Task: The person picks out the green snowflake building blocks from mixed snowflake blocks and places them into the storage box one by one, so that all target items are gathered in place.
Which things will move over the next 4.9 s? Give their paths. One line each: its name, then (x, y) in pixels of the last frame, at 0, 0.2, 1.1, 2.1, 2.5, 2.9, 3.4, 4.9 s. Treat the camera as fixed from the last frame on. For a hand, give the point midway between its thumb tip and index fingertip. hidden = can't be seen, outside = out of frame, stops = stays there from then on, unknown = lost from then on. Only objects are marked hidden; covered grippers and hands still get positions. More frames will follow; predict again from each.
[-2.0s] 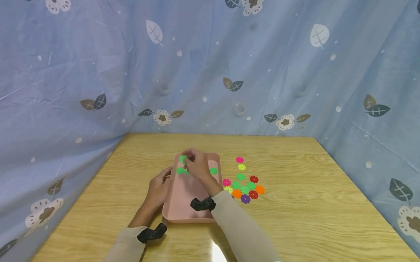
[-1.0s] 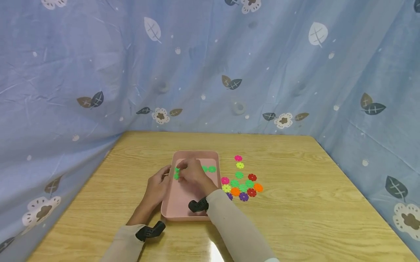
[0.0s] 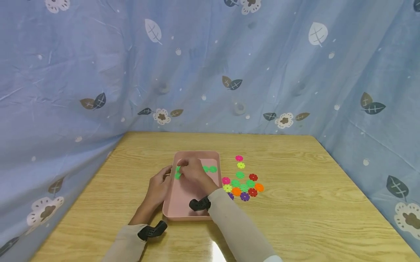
green snowflake block: (240, 175) (240, 175) (240, 175) (240, 175) (240, 175) (239, 175) (238, 174) (202, 160)
right hand: (179, 168) (181, 166) (208, 151) (237, 170) (240, 176) (240, 176) (241, 173) (201, 159)

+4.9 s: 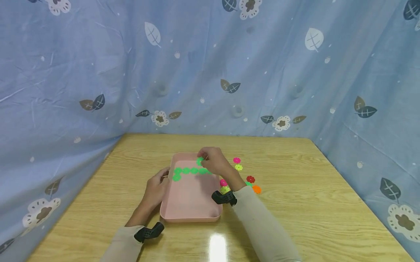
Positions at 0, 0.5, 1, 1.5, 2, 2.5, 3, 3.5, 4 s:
green snowflake block: (200, 162) (189, 166) (185, 168) (186, 176) stops
right hand: (200, 161) (190, 165) (186, 167) (187, 174) (186, 176) (187, 175) (190, 166) (208, 158) (219, 165)

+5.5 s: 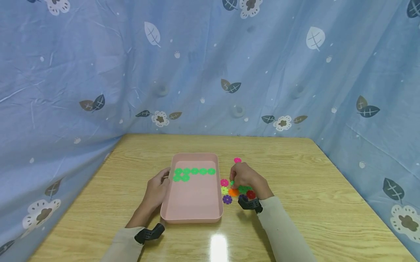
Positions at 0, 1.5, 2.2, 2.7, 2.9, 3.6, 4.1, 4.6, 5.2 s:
green snowflake block: (233, 184) (205, 166) (196, 176) stops
right hand: (232, 186) (207, 164) (199, 175) (200, 181) (200, 181) (198, 169) (204, 165) (219, 166) (236, 175)

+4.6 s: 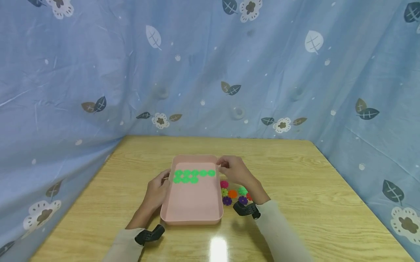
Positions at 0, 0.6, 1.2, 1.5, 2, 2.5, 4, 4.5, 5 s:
green snowflake block: (243, 191) (243, 191) (243, 191) (242, 191) (241, 188) (232, 178) (203, 178) stops
right hand: (219, 167) (236, 176) (241, 188) (242, 193) (242, 189) (234, 177) (206, 176) (207, 177) (207, 170)

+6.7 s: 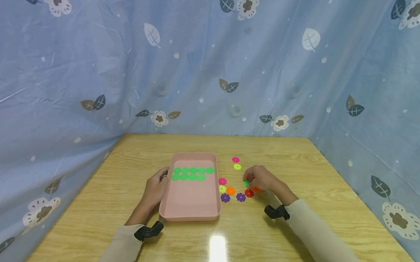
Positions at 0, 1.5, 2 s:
green snowflake block: (247, 183) (213, 169) (210, 176)
right hand: (247, 186) (215, 168) (210, 174)

